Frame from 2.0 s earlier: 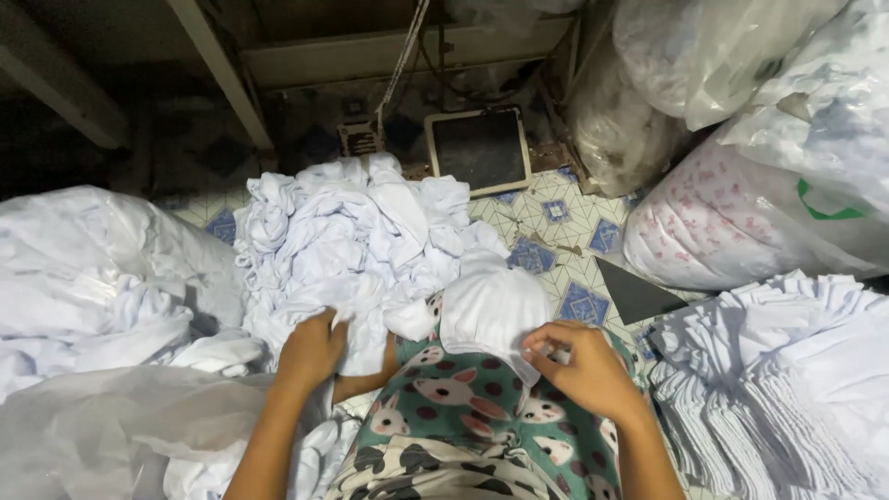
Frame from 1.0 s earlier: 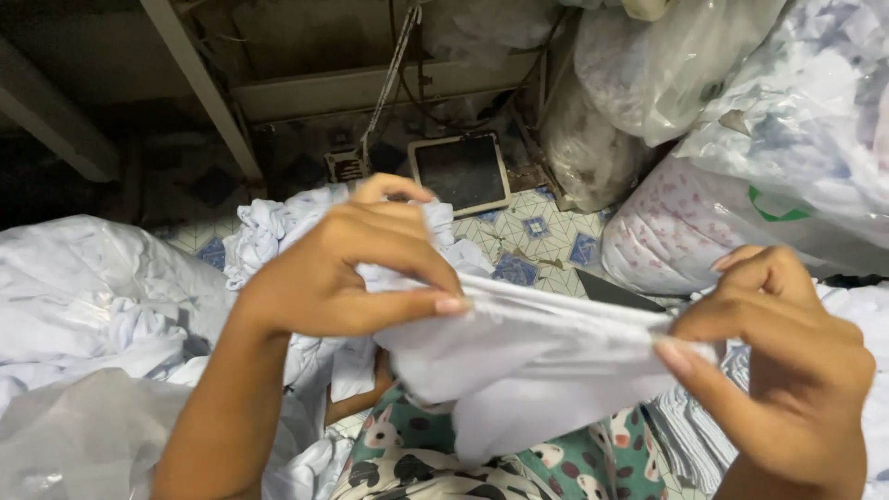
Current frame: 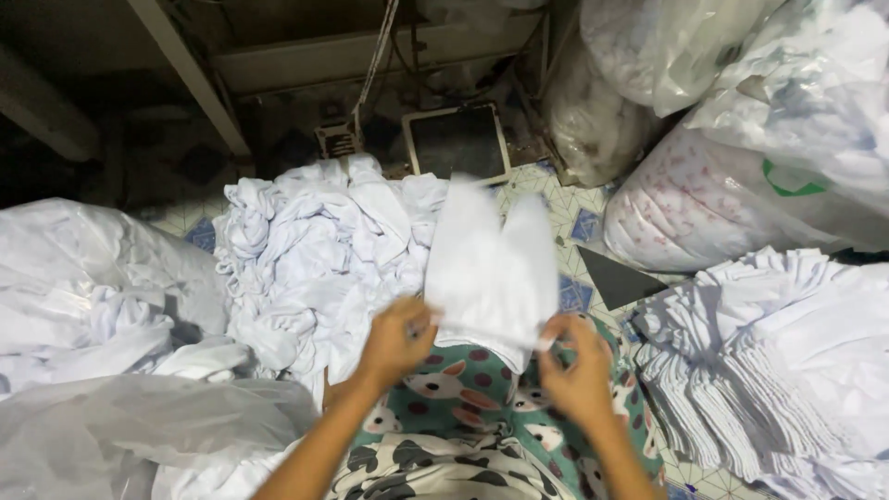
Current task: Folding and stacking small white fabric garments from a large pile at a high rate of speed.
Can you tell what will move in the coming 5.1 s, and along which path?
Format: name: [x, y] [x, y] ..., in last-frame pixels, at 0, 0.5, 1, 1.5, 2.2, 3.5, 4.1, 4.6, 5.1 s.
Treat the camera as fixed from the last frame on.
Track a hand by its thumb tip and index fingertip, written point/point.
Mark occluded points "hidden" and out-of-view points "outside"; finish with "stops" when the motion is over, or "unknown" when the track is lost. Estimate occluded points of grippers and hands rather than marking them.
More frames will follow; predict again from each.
small white pants: [490, 275] [480, 290] [474, 324] [474, 324] [474, 324] [474, 324] hidden hidden hidden
small white pants: hidden hidden [374, 320] [426, 331] [448, 348] [557, 196] [465, 286] [475, 292] [475, 292]
left hand: [430, 326]/[439, 315] [437, 307]/[437, 305] [387, 330]/[365, 329] [367, 352]/[392, 327] [442, 273]/[445, 222] [523, 64]/[520, 54] [429, 342]/[431, 335] [315, 326]/[305, 286] [300, 266]/[319, 217]
right hand: [542, 349]/[546, 338] [550, 339]/[544, 319] [546, 367]/[541, 344] [470, 336]/[490, 259] [540, 377]/[534, 323] [710, 132]/[722, 106] [529, 363]/[531, 339] [555, 366]/[546, 341] [501, 327]/[489, 286]

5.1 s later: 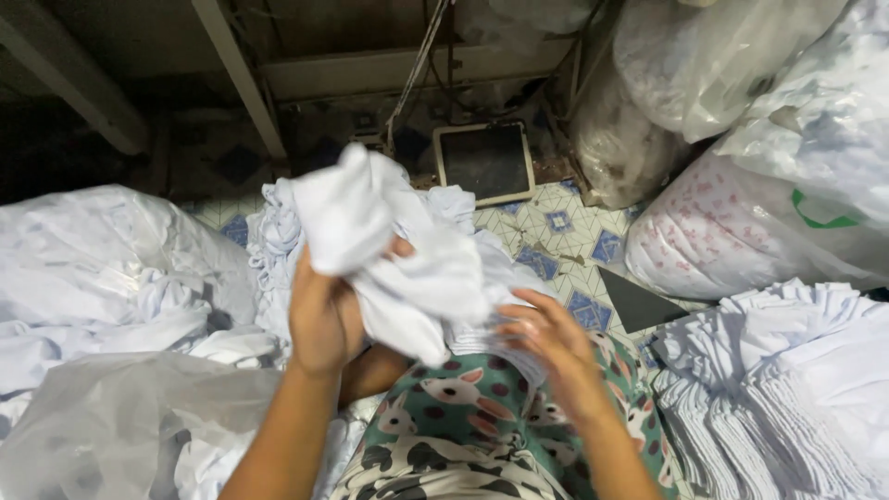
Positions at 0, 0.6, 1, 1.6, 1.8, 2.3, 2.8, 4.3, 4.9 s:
small white pants: [389, 250] [497, 397] [592, 423] [617, 290] [661, 163] [500, 280] [503, 277] [503, 277] hidden
small white pants: hidden hidden hidden hidden hidden hidden [317, 265] hidden [721, 388]
left hand: [340, 254]/[361, 209] [495, 398]/[505, 330] [520, 384]/[500, 375] [554, 207]/[539, 180] [570, 104]/[585, 86] [450, 336]/[449, 330] [331, 299]/[312, 284] [439, 333]/[473, 325] [524, 353]/[538, 352]
right hand: [527, 329]/[515, 289] [502, 397]/[472, 354] [636, 426]/[649, 431] [771, 255]/[769, 210] [783, 137]/[778, 110] [552, 365]/[552, 334] [593, 364]/[586, 338] [550, 358]/[564, 328] [714, 449]/[735, 422]

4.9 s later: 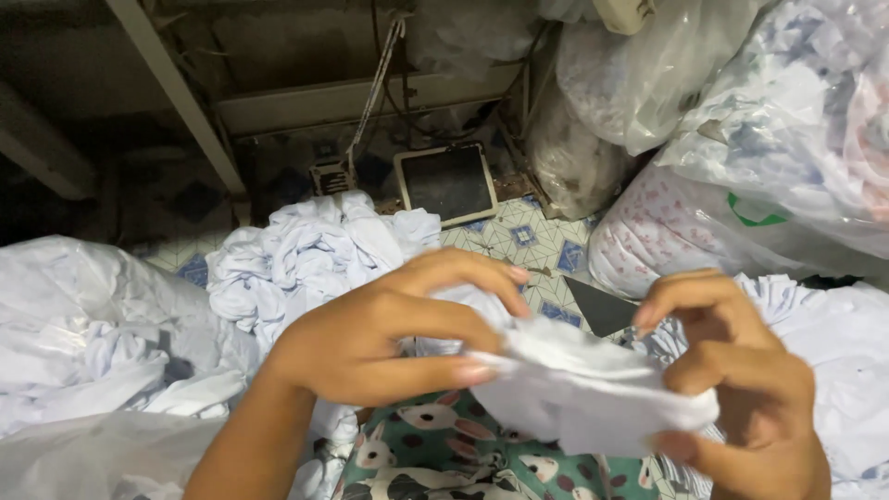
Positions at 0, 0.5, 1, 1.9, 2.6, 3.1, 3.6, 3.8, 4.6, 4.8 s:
small white pants: [590, 392] [507, 257] [470, 289] [475, 303] [475, 303] [475, 303] [475, 303] [475, 303] hidden hidden
small white pants: hidden hidden hidden [349, 369] [501, 384] [589, 398] [550, 237] [548, 204] [471, 308] [471, 308]
small white pants: hidden hidden hidden hidden hidden hidden hidden hidden [330, 413] [366, 372]
left hand: [479, 376]/[494, 373] [469, 163]/[459, 148] [432, 340]/[432, 330] [346, 338]/[342, 340] [453, 379]/[451, 353] [435, 343]/[417, 320] [490, 134]/[496, 122] [473, 162]/[488, 143] [330, 407]/[314, 387] [356, 373]/[359, 349]
right hand: [662, 450]/[678, 422] [657, 216]/[659, 198] [534, 366]/[525, 357] [528, 360]/[521, 343] [524, 372]/[523, 355] [857, 436]/[846, 403] [685, 191]/[695, 156] [640, 216]/[645, 201] [589, 365]/[586, 354] [562, 352]/[561, 337]

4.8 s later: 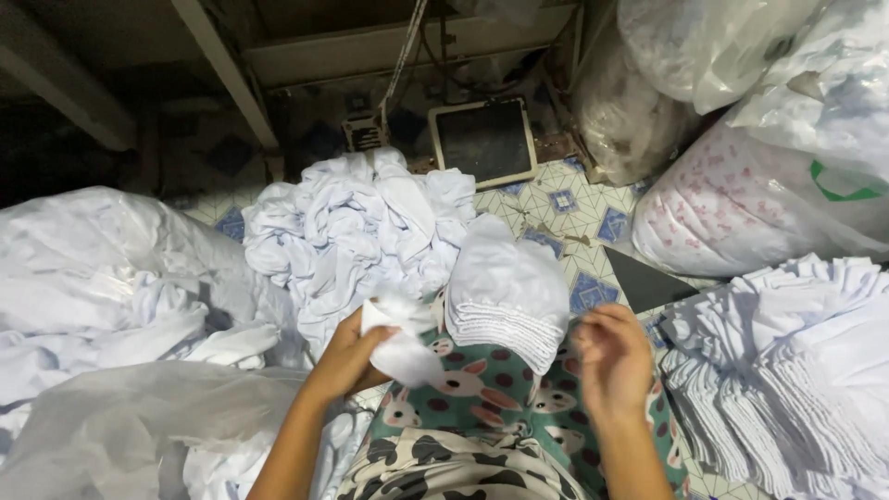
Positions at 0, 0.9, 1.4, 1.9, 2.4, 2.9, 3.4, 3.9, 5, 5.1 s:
small white pants: [400, 340] [653, 441] [702, 459] [661, 135] [507, 247] [510, 263] stops
small white pants: hidden hidden hidden hidden hidden [404, 274] [446, 321] [520, 427] [622, 132] [552, 196]
left hand: [387, 333]/[390, 309] [460, 332]/[435, 335] [489, 458]/[537, 388] [543, 83]/[552, 61] [433, 318]/[443, 296] [402, 269]/[401, 271] [399, 365]/[414, 267] [471, 373]/[472, 386] [548, 106]/[559, 87] [496, 228]/[490, 215]
right hand: [606, 325]/[606, 309] [841, 484]/[868, 467] outside [767, 133]/[767, 136] [567, 349]/[557, 315] [593, 341]/[589, 323] [517, 310]/[516, 256] [589, 413]/[549, 346] [733, 152]/[734, 127] [618, 247]/[626, 231]

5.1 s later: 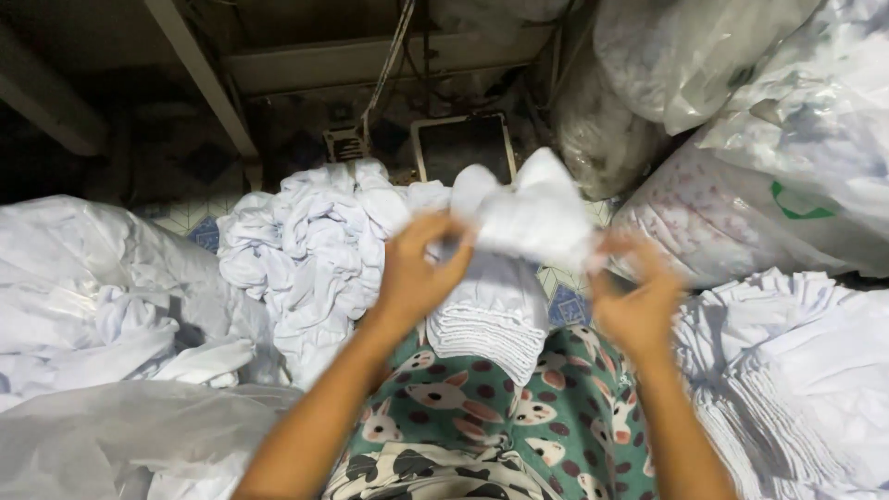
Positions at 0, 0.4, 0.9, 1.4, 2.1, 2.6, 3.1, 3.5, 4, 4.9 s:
small white pants: [528, 215] [473, 258] [473, 258] [473, 258] hidden hidden hidden hidden hidden hidden
small white pants: hidden hidden [391, 270] [422, 327] [638, 431] [579, 242] [491, 221] [474, 259] stops
left hand: [475, 245]/[468, 233] [401, 286]/[403, 279] [374, 252]/[377, 256] [378, 299]/[379, 278] [516, 336]/[493, 350] [540, 137]/[507, 110] [441, 268]/[438, 260] [337, 253]/[305, 239] [315, 266]/[297, 251] [399, 314]/[421, 292]
right hand: [590, 264]/[598, 249] [562, 363]/[564, 333] [590, 350]/[588, 335] [454, 353]/[462, 344] [767, 434]/[796, 435] [748, 139]/[765, 123] [552, 287]/[549, 284] [548, 329]/[547, 308] [571, 329]/[568, 310] [554, 349]/[556, 330]

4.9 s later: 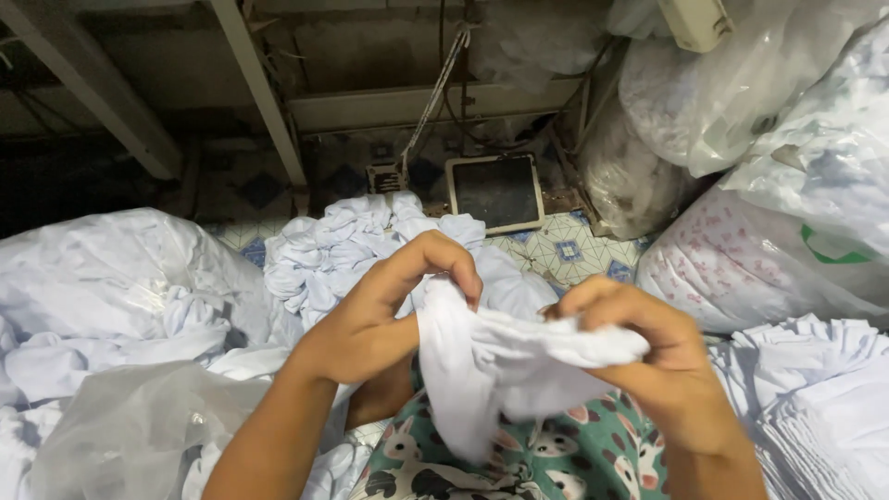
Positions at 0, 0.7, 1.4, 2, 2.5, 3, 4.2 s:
small white pants: hidden [605, 351] [521, 281] [513, 284] [513, 284] [513, 284] hidden
small white pants: hidden hidden hidden [353, 277] [414, 250] [507, 395] [520, 294]
left hand: [446, 313]/[467, 294] [467, 263]/[440, 255] [470, 325]/[471, 315] [348, 278]/[347, 314] [430, 231]/[427, 241] [438, 312]/[424, 326] [478, 327]/[480, 324]
right hand: [583, 360]/[585, 341] [793, 366]/[818, 364] [570, 351]/[560, 344] [604, 360]/[601, 347] [562, 323]/[558, 288] [647, 405]/[639, 393] [577, 354]/[576, 338]

